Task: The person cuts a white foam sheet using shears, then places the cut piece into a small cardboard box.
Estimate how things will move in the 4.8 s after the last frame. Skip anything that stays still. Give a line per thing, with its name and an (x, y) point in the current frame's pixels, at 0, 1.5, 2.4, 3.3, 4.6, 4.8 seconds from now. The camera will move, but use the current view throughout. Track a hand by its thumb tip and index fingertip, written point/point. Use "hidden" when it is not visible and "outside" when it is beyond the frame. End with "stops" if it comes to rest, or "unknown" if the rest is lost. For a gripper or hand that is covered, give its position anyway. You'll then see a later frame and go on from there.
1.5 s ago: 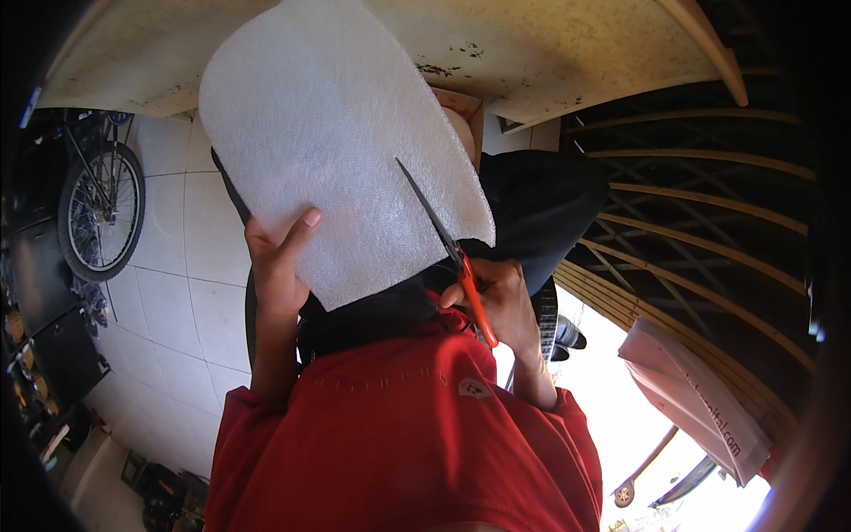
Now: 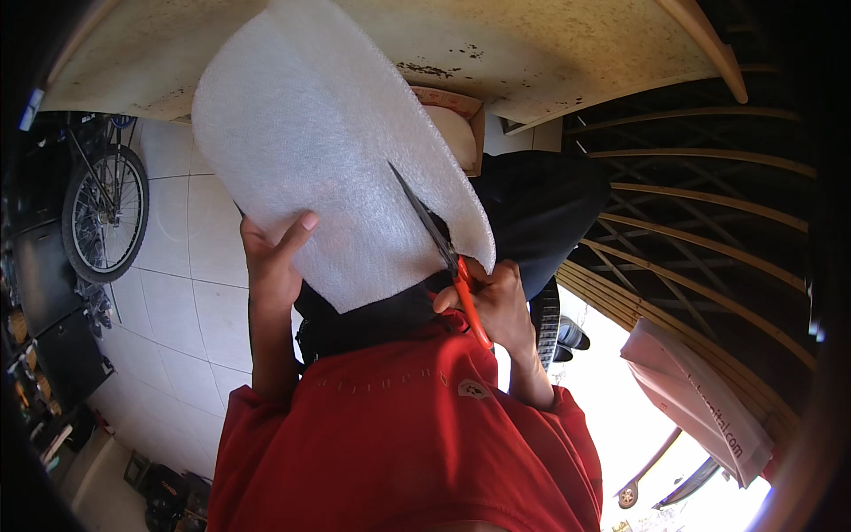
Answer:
orange-handled shears: (452, 261) (453, 282) (459, 252) (465, 251) (464, 238) (467, 240)
white foam sheet: (339, 160) (344, 163) (362, 179) (369, 201) (391, 226) (387, 224)
left hand: (311, 215)/(289, 184) (318, 209)/(301, 190) (351, 226)/(334, 198) (326, 177)/(314, 163) (367, 161)/(358, 146) (358, 158)/(348, 144)
right hand: (434, 308)/(446, 302) (440, 322)/(462, 312) (433, 288)/(460, 277) (440, 303)/(473, 280) (436, 281)/(476, 264) (443, 293)/(472, 261)

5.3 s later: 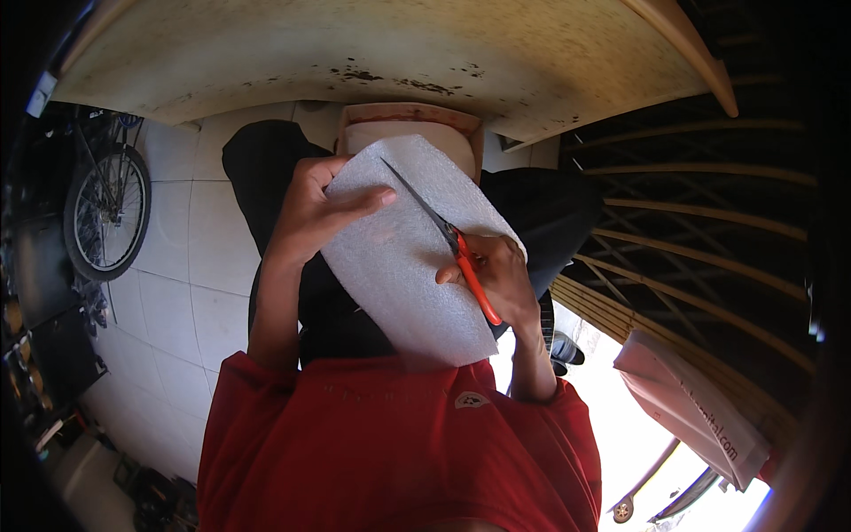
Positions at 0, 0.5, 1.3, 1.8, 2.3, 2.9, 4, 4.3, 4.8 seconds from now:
orange-handled shears: (453, 239) (445, 241) (443, 232) (427, 246) (476, 197) (519, 249) (448, 280) (450, 281) (452, 296)
white foam sheet: (406, 255) (399, 254) (397, 274) (387, 304) (412, 257) (352, 166) (345, 158) (348, 158) (340, 153)
left hand: (391, 199)/(384, 184) (383, 203)/(375, 189) (405, 215)/(406, 172) (371, 228)/(384, 190) (369, 241)/(372, 200) (336, 189)/(328, 173) (327, 177)/(312, 153) (328, 177)/(313, 154) (321, 175)/(306, 150)
right hand: (432, 281)/(464, 268) (422, 283)/(453, 270) (418, 264)/(455, 258) (408, 268)/(429, 272) (450, 222)/(457, 216) (498, 269)/(495, 269) (433, 318)/(458, 320) (434, 318)/(458, 317) (444, 329)/(458, 327)

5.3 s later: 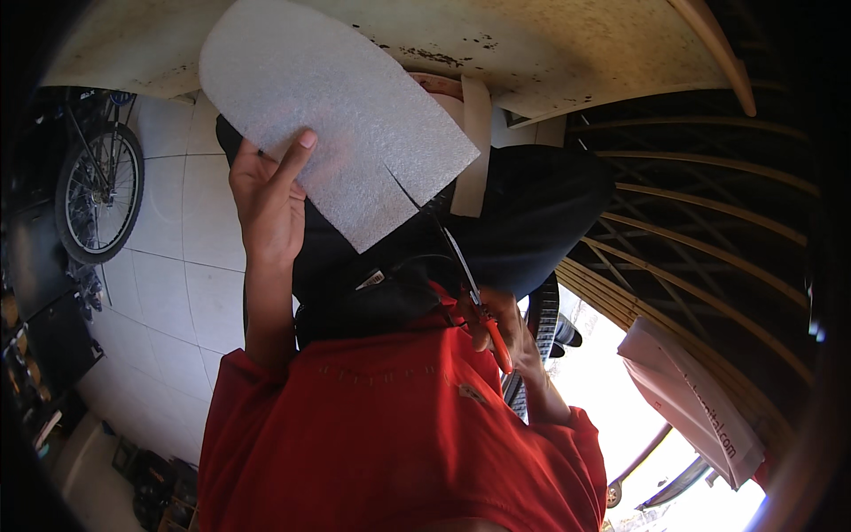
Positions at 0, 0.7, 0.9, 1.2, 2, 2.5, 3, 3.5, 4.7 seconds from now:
orange-handled shears: (479, 299) (464, 265) (468, 276) (466, 266) (467, 261) (468, 261) (463, 252) (468, 256) (471, 255)
white foam sheet: (336, 117) (353, 121) (338, 117) (352, 118) (362, 116) (390, 133) (381, 132) (401, 146) (412, 175)
left hand: (308, 138)/(291, 112) (343, 151)/(321, 115) (337, 149)/(309, 110) (346, 147)/(319, 113) (382, 170)/(339, 119) (410, 198)/(367, 137) (412, 200)/(372, 144) (384, 174)/(377, 164) (398, 175)/(392, 169)
right hand: (466, 345)/(459, 306) (455, 295)/(469, 298) (459, 306)/(469, 304) (460, 300)/(468, 303) (456, 294)/(464, 295) (452, 299)/(467, 291) (440, 288)/(465, 289) (447, 297)/(477, 291) (451, 287)/(472, 284)

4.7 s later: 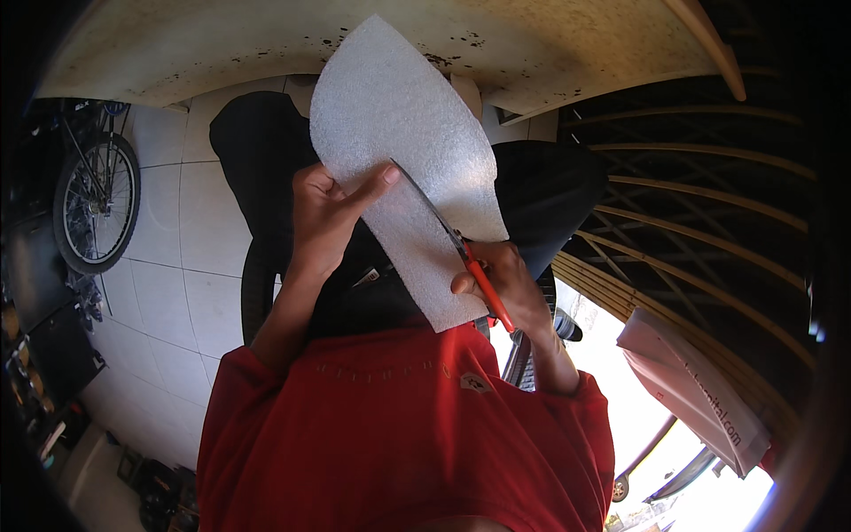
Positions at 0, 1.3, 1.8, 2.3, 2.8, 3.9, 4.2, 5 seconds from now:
orange-handled shears: (465, 251) (439, 234) (412, 211) (414, 212) (470, 233) (569, 238) (568, 239) (532, 193)
white foam sheet: (403, 173) (412, 214) (410, 248) (413, 269) (440, 265) (441, 177) (467, 173) (468, 143)
narrow white foam strip: (468, 98) (468, 98) (468, 98) (468, 98) (468, 98) (468, 98) (468, 98) (487, 126)
white foam strip: hidden hidden hidden (445, 171) (445, 171) (540, 206) (538, 205) (500, 139)
left hand: (389, 173)/(383, 167) (391, 192)/(386, 190) (376, 171)/(372, 180) (384, 183)/(379, 186) (403, 190)/(404, 185) (443, 150)/(421, 138) (483, 148)/(471, 147) (457, 135)/(442, 118)
right hand: (447, 283)/(467, 280) (420, 258)/(452, 267) (400, 223)/(437, 247) (405, 221)/(439, 246) (454, 246)/(470, 264) (524, 244)/(549, 256) (523, 240)/(546, 254) (483, 180)/(509, 205)

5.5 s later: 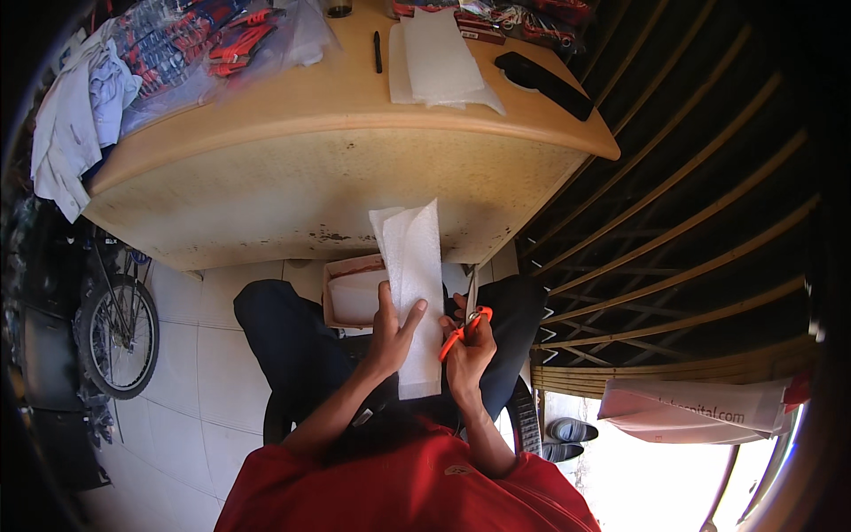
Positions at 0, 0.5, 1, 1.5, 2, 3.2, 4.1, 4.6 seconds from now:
orange-handled shears: (469, 317) (521, 304) (490, 321) (482, 326) (518, 333) (524, 334) (523, 335) (517, 330)
white foam sheet: (414, 295) (435, 215) (436, 38) (430, 43) hidden hidden hidden hidden
narrow white foam strip: (402, 286) (432, 214) (426, 41) hidden hidden hidden hidden hidden
white foam strip: (419, 295) (439, 215) (435, 38) (430, 43) hidden hidden hidden hidden
left hand: (422, 302)/(405, 285) (429, 255)/(415, 211) (435, 8)/outside outside (373, 287)/(352, 289) (397, 309)/(392, 311) (395, 320)/(385, 312) (394, 327)/(389, 316)
right hand: (443, 321)/(456, 309) (496, 295)/(493, 283) (469, 320)/(464, 324) (467, 326)/(460, 330) (528, 341)/(488, 341) (550, 341)/(493, 355) (545, 340)/(492, 355) (523, 339)/(486, 350)

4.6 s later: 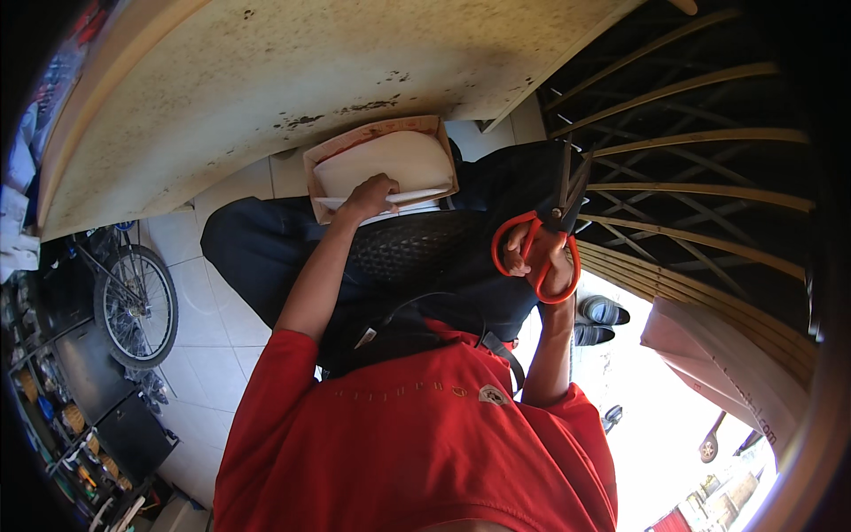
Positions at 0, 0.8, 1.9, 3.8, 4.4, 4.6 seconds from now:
orange-handled shears: (553, 223) (410, 177) (426, 243) (416, 317) (382, 326) (386, 328)
white foam sheet: (388, 170) (381, 178) (400, 234) (238, 277) (241, 286) (239, 289)
left hand: (402, 206)/(395, 193) (393, 197)/(398, 199) (384, 198)/(388, 172) (239, 291)/(239, 283) (243, 290)/(245, 279) (246, 293)/(244, 284)
right hand: (561, 238)/(513, 246) (415, 199)/(421, 187) (424, 267)/(444, 251) (415, 357)/(428, 334) (380, 361)/(408, 345) (379, 365)/(412, 350)

